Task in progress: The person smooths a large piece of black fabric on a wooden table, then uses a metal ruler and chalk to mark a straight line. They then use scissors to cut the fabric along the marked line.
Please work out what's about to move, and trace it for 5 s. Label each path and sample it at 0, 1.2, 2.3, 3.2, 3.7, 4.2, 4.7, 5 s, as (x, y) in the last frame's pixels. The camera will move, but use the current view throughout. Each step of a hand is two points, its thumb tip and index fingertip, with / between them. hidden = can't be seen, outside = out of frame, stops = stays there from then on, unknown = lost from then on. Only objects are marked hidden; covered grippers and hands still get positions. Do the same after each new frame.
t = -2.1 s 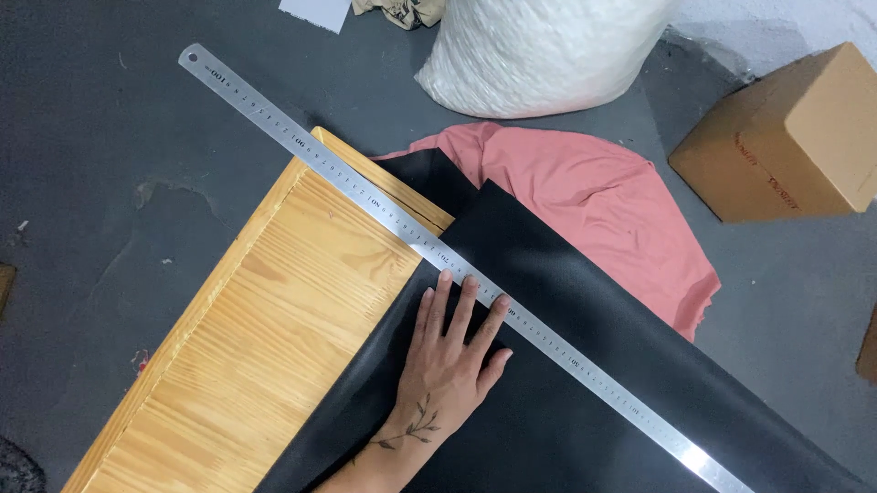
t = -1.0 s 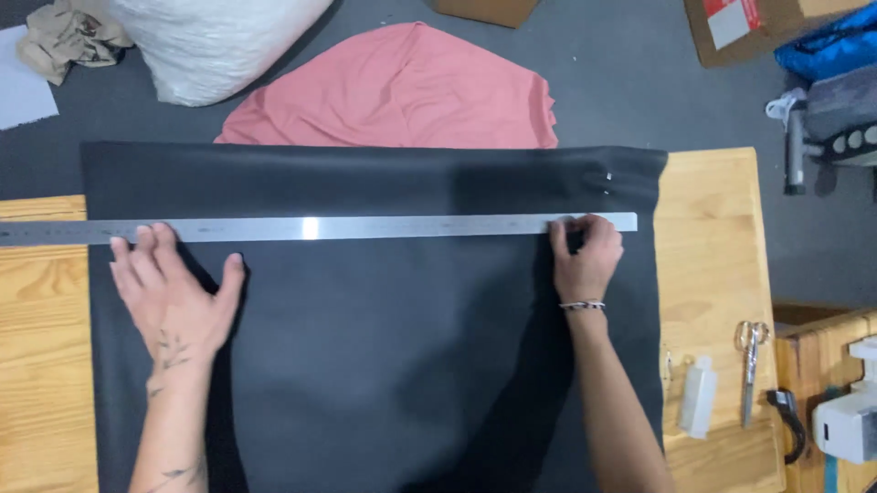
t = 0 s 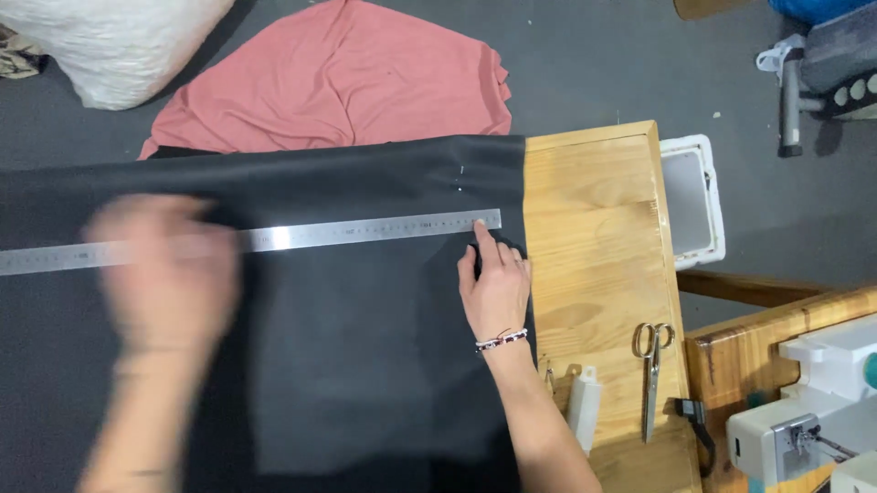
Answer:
long metal ruler: (247, 241) (276, 234) (274, 232) (250, 249) (104, 267) outside outside outside
large black fabric: (267, 336) (267, 336) (267, 336) (267, 336) (267, 336) (190, 388) (116, 434) (106, 442)
small yellow chalk: hidden (511, 245) (503, 209) hidden hidden hidden hidden hidden
left hand: (203, 235)/(191, 212) (489, 268)/(484, 221) (490, 266)/(485, 221) (449, 291)/(458, 269) (346, 334)/(314, 295) (267, 420)/(221, 359) (183, 452)/(124, 381) outside/(140, 449)
right hand: (472, 248)/(477, 224) (519, 238)/(513, 213) (511, 204)/(509, 202) (510, 241)/(503, 235) (437, 248)/(455, 228) (398, 389)/(406, 391) outside outside

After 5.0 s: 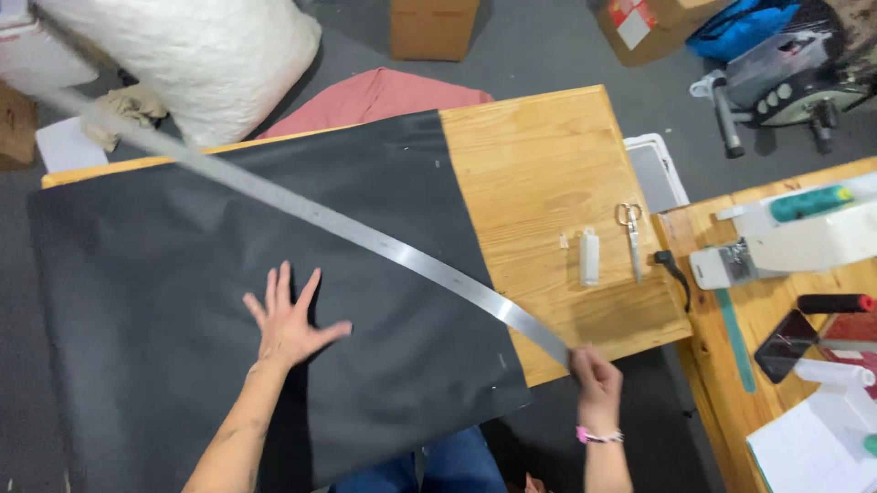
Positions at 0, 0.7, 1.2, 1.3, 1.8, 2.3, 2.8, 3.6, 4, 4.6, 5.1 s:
long metal ruler: (308, 211) (462, 207) (444, 206) (442, 197) (450, 199) (451, 208) (458, 221) (455, 215) (456, 215) (416, 240) (397, 245)
large black fabric: (267, 308) (283, 334) (297, 338) stops
left hand: (348, 324)/(317, 269) (397, 313)/(361, 284) (420, 183)/(403, 156) (425, 184)/(409, 153) (421, 170)/(405, 139) (420, 166)/(404, 138) (441, 191)/(408, 138) (440, 191)/(406, 141) (439, 196)/(410, 143) (397, 227)/(349, 181) (388, 237)/(334, 195)
right hand: (577, 351)/(577, 371) (556, 389)/(555, 414) (543, 403)/(542, 424) (542, 403)/(543, 424) (539, 368)/(552, 365) (530, 371)/(540, 359) (530, 376)/(530, 353) (509, 354)/(518, 334) (509, 357)/(518, 336) (512, 360)/(514, 340) (516, 360)/(516, 339)

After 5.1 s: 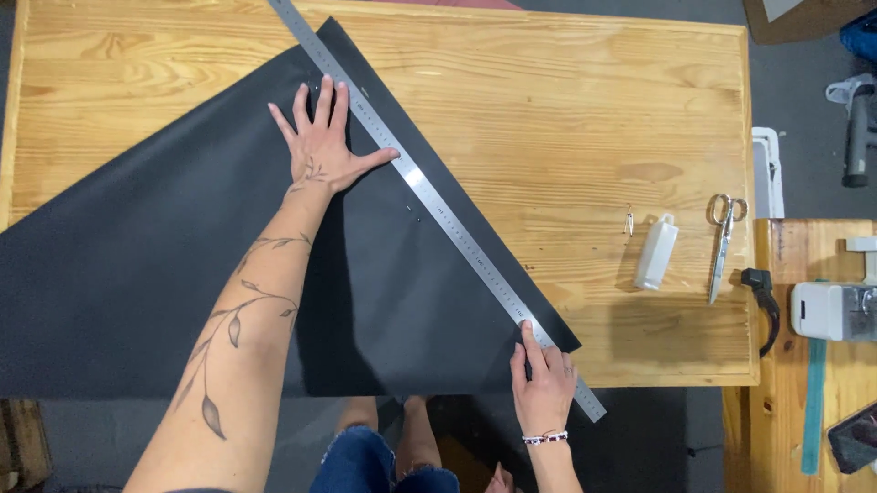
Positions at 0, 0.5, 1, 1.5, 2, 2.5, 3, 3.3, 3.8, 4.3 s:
long metal ruler: (404, 164) (410, 167) (425, 179) (428, 182) (421, 177) (411, 169) (375, 124) (349, 86) (328, 65) (336, 67)
small yellow chalk: hidden hidden hidden hidden hidden hidden (435, 182) (403, 115) (393, 98) (383, 82)
left hand: (398, 154)/(343, 82) (404, 160)/(348, 81) (409, 158)/(351, 76) (412, 158)/(351, 77) (414, 170)/(345, 78) (415, 186)/(345, 75) (411, 178)/(345, 82) (401, 176)/(341, 78) (395, 162)/(333, 68) (403, 171)/(339, 72)
right hand: (520, 350)/(526, 325) (518, 349)/(526, 324) (516, 345)/(525, 321) (516, 345)/(525, 322) (518, 346)/(524, 325) (509, 329)/(515, 312) (436, 178)/(428, 160) (409, 100)/(398, 103) (385, 96)/(384, 83) (382, 85)/(384, 72)

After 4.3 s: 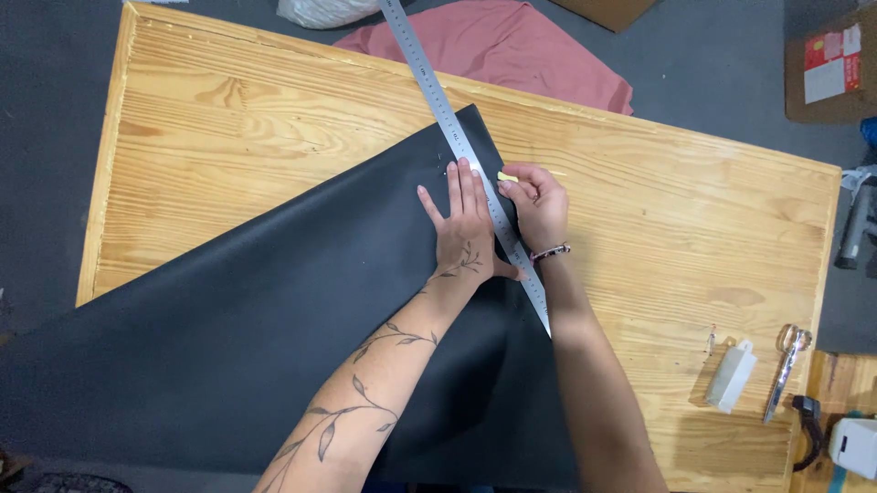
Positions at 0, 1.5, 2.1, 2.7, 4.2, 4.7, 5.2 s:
long metal ruler: (470, 162) (478, 193) (502, 247) (507, 263) (502, 261) (534, 286) (534, 286)
small yellow chalk: (507, 177) (566, 261) (571, 430) (581, 436) (619, 445) (688, 414) (688, 414)
left hand: (516, 273)/(477, 171) (522, 283)/(475, 177) (535, 280)/(491, 175) (524, 276)/(485, 177) (531, 274)/(489, 180) (575, 413)/(589, 402) (592, 484)/(607, 461)
right hand: (507, 180)/(510, 167) (575, 263)/(565, 259) (572, 435)/(560, 425) (583, 441)/(572, 430) (620, 445)/(616, 436) (612, 454)/(625, 452) (611, 450)/(616, 454)

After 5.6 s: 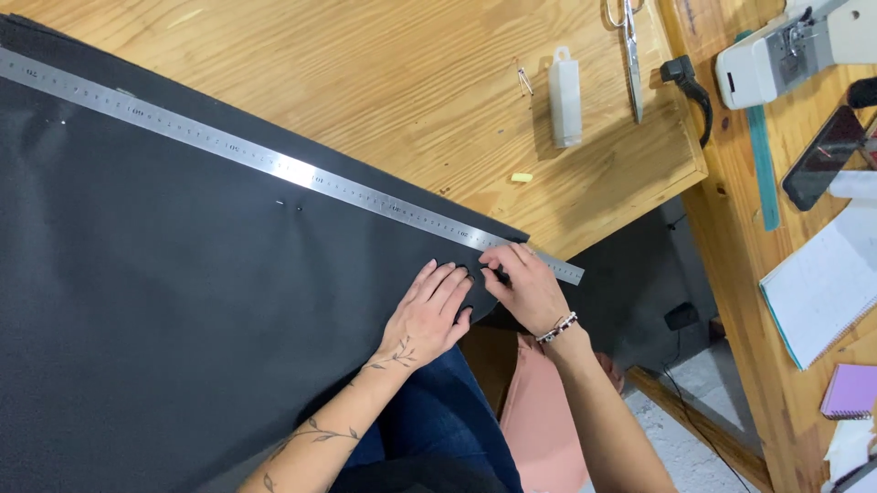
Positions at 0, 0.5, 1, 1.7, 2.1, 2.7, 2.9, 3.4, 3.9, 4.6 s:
long metal ruler: (285, 167) (285, 167) (285, 167) (285, 167) (285, 167) (285, 165) (279, 171) (255, 163) (232, 155) (241, 163)
left hand: (471, 305)/(471, 277) (469, 304)/(471, 274) (468, 305)/(469, 272) (466, 300)/(463, 270) (457, 300)/(466, 269) (340, 232)/(336, 201) (207, 150)/(126, 115) (186, 138)/(68, 100) (200, 145)/(73, 100) (226, 160)/(75, 100)
right hand: (489, 269)/(487, 264) (492, 279)/(490, 274) (490, 277)/(488, 275) (485, 268)/(481, 270) (476, 267)/(490, 267) (455, 287)/(480, 244) (456, 285)/(475, 254) (457, 287)/(471, 259) stops

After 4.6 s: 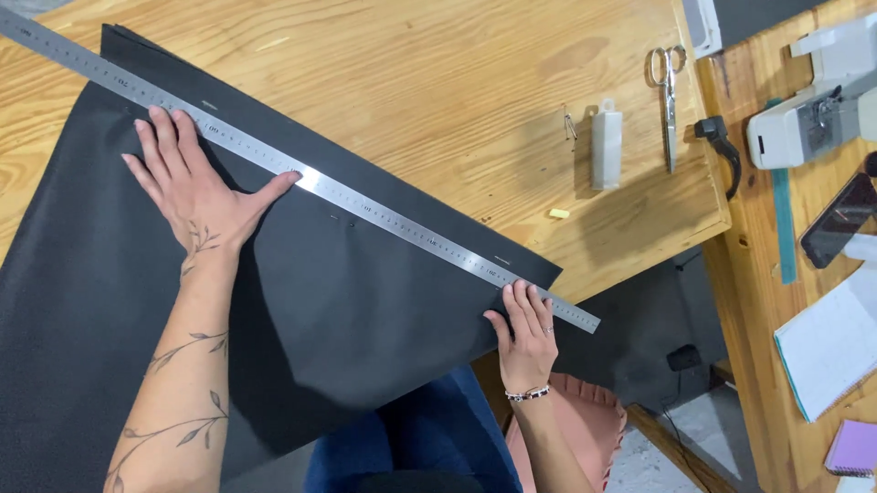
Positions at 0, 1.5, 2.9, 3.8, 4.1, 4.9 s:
long metal ruler: (302, 175) (296, 170) (305, 164) (253, 136) (259, 137) (305, 159)
small yellow chalk: (559, 214) (559, 214) (423, 179) (117, 46) (130, 51) (324, 158)
left hand: (300, 174)/(175, 108) (305, 181)/(173, 106) (329, 193)/(174, 110) (321, 189)/(167, 112) (323, 189)/(169, 111) (329, 189)/(178, 107)
right hand: (489, 311)/(507, 288) (488, 313)/(506, 287) (414, 187)/(422, 181) (116, 33)/(93, 46) (132, 42)/(112, 47) (337, 147)/(313, 157)

